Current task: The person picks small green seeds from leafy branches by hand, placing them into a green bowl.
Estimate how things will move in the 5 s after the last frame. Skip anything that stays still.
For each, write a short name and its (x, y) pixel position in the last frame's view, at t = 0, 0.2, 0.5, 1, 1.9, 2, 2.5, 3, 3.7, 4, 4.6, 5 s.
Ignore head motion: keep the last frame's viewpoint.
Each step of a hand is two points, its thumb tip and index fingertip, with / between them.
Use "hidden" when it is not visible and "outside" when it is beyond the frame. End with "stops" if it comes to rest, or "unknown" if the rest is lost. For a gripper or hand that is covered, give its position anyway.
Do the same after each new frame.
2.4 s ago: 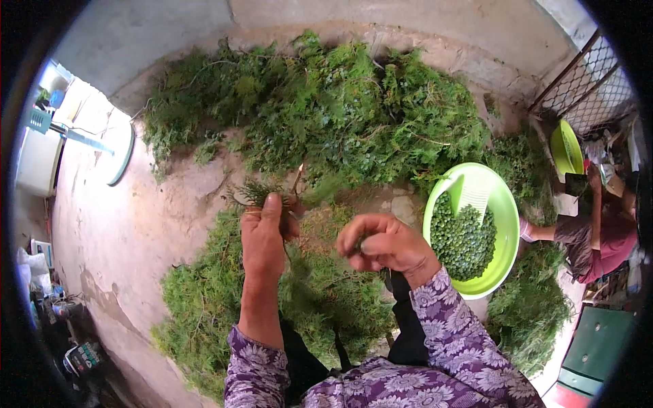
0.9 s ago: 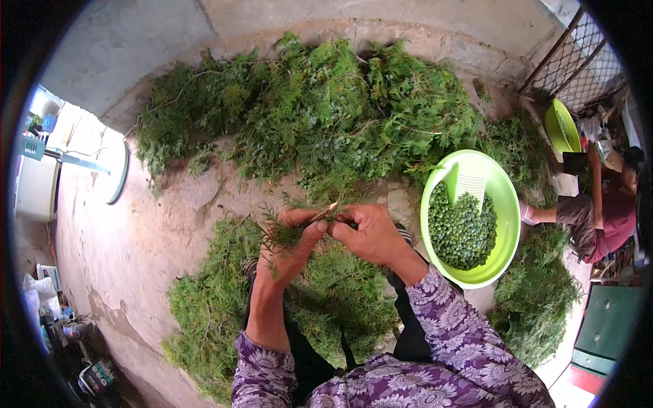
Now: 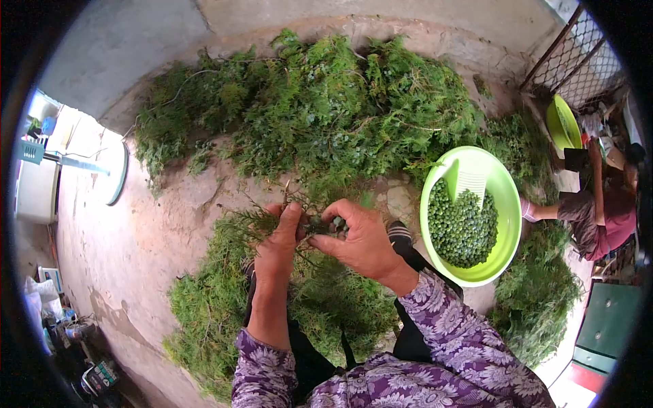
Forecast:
leafy cypress sprig: (286, 221) (289, 222) (292, 222) (285, 222) (282, 223) (280, 224) (257, 216) (258, 214) (263, 215) (257, 215) stops
handful of small green seeds: (336, 225) (336, 226) (337, 226) (344, 233) (341, 218) (342, 219) (345, 227) (337, 235) (316, 250) (321, 248) (331, 244) (330, 247)
left hand: (294, 205)/(298, 217) (304, 208)/(306, 220) (306, 209)/(308, 219) (291, 205)/(295, 212) (290, 210)/(293, 215) (288, 211)/(291, 216) (243, 206)/(249, 208) (233, 205)/(239, 209) stops
right hand: (316, 240)/(329, 222) (320, 237)/(333, 217) (321, 238)/(334, 219) (328, 240)/(334, 227) (319, 219)/(325, 217) (319, 220)/(323, 219) (340, 222)/(338, 220) (328, 219)/(322, 218) (300, 235)/(296, 229) (306, 229)/(300, 227) (316, 228)/(308, 225) (316, 234)/(308, 228)

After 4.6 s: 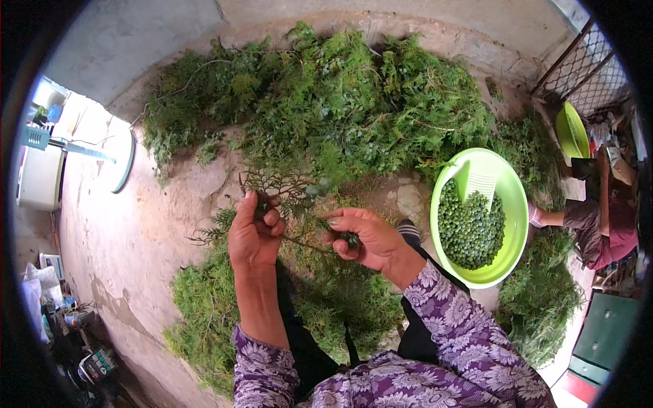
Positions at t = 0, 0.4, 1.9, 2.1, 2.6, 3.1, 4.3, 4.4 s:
leafy cypress sprig: (276, 204) (274, 204) (284, 209) (315, 212) (342, 212) (340, 208) (312, 208) (318, 213)
handful of small green seeds: (348, 239) (346, 242) (370, 199) (365, 199) (362, 199) (368, 197) (368, 213) (368, 215)
left hand: (248, 193)/(255, 198) (246, 194)/(254, 197) (288, 198)/(289, 198) (332, 209)/(329, 201) (362, 217)/(354, 203) (363, 208)/(357, 199) (334, 212)/(322, 196) (342, 222)/(328, 192)
right hand: (333, 222)/(325, 218) (333, 228)/(324, 222) (393, 162)/(359, 176) (391, 164)/(355, 178) (381, 172)/(350, 183) (394, 171)/(355, 182) (347, 227)/(349, 216) (350, 226)/(351, 219)

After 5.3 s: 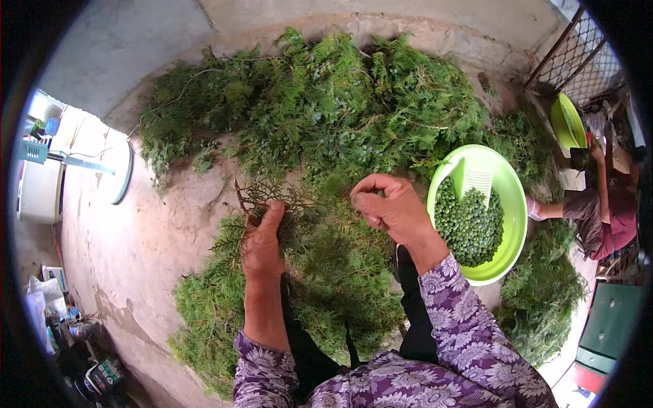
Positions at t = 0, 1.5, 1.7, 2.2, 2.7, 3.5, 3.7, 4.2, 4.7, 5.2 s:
leafy cypress sprig: (273, 212) (273, 217) (277, 218) (289, 212) (266, 219) (290, 220) (287, 221) (268, 221) (284, 219) (293, 221)
handful of small green seeds: hidden (346, 239) (353, 229) (355, 207) (349, 230) (341, 216) (341, 225) (342, 248) hidden hidden
left hand: (275, 203)/(275, 201) (264, 197)/(271, 197) (270, 198)/(274, 200) (287, 200)/(292, 201) (256, 202)/(261, 203) (280, 201)/(285, 200) (278, 201)/(283, 200) (258, 200)/(262, 203) (274, 200)/(283, 200) (284, 203)/(294, 201)
right hand: (359, 194)/(356, 195) (331, 225)/(324, 232) (339, 208)/(329, 204) (329, 209)/(332, 209) (344, 215)/(337, 218) (320, 221)/(321, 213) (320, 224)/(322, 218) (328, 235)/(316, 234) (320, 225)/(314, 220) (318, 224)/(311, 208)

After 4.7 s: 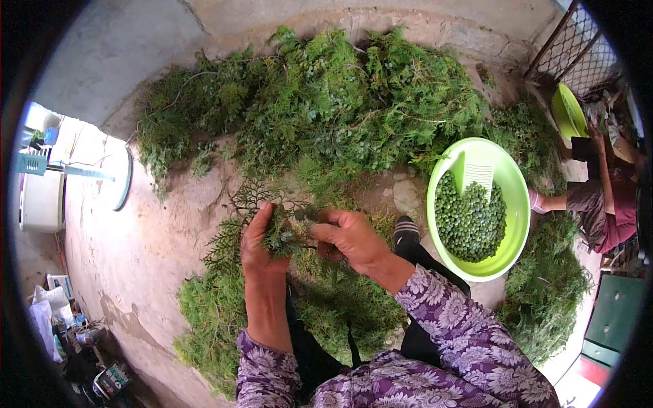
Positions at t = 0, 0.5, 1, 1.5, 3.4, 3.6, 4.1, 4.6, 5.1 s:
leafy cypress sprig: (276, 223) (284, 226) (283, 229) (274, 234) (288, 233) (300, 233) hidden hidden hidden
left hand: (265, 205)/(274, 205) (275, 207)/(285, 205) (276, 210)/(284, 205) (259, 211)/(267, 209) (266, 216)/(275, 210) (284, 216)/(298, 205) (383, 240)/(374, 216) (378, 239)/(373, 219) (399, 241)/(395, 230)
right hand: (312, 229)/(307, 223) (308, 230)/(301, 212) (306, 230)/(300, 217) (307, 258)/(307, 254) (417, 208)/(408, 196) (351, 255)/(349, 229) (401, 258)/(404, 245) (394, 242)/(398, 227) (417, 249)/(424, 237)

